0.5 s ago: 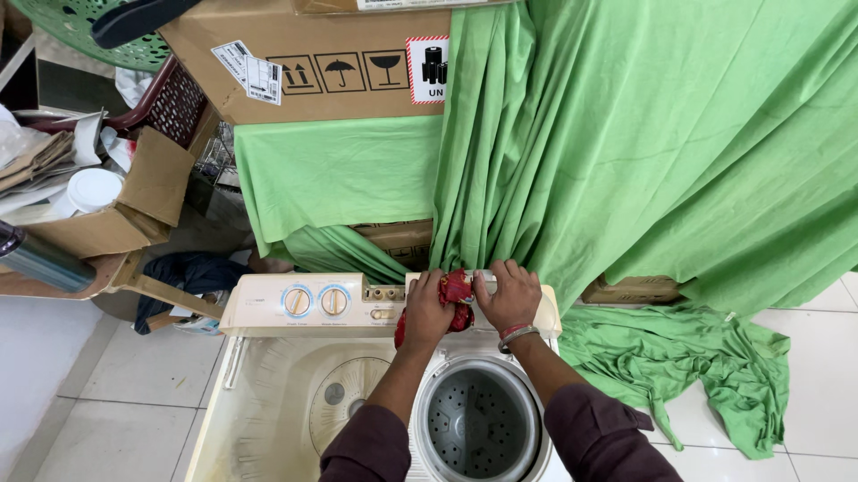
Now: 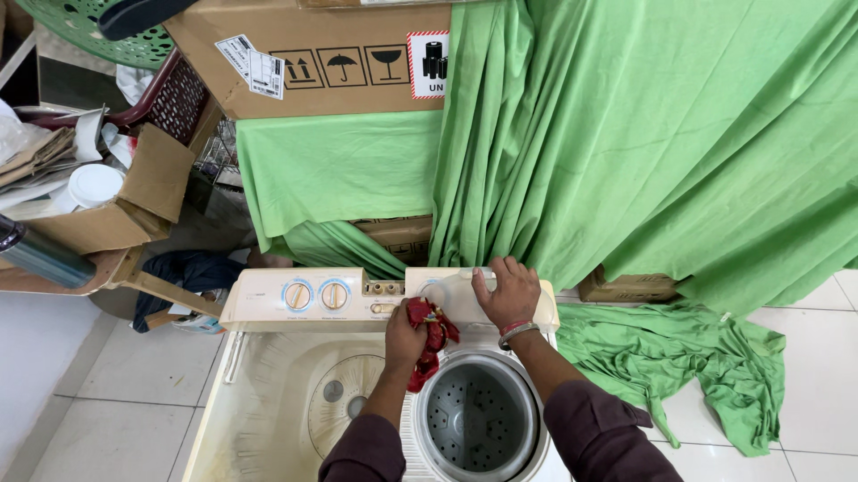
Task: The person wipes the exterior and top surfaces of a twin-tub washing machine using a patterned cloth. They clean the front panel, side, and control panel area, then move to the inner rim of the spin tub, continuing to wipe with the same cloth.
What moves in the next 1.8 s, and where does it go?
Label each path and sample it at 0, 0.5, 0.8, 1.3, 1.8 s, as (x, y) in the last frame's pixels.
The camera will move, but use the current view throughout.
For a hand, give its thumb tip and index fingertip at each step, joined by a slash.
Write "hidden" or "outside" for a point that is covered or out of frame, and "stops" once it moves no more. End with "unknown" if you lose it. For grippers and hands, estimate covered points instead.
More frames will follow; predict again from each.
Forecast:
red patterned cloth: (430, 335) (459, 297) (437, 318) (455, 361) (501, 335)
translucent spin tub lid: (480, 285) (485, 288) (482, 286) (483, 302) (482, 311)
left hand: (422, 321)/(410, 296) (457, 299)/(448, 269) (431, 311)/(421, 291) (435, 316)/(425, 316) (481, 336)/(484, 333)
right hand: (476, 271)/(492, 272) (482, 281)/(492, 272) (477, 275)/(492, 275) (480, 275)/(493, 272) (500, 334)/(487, 328)

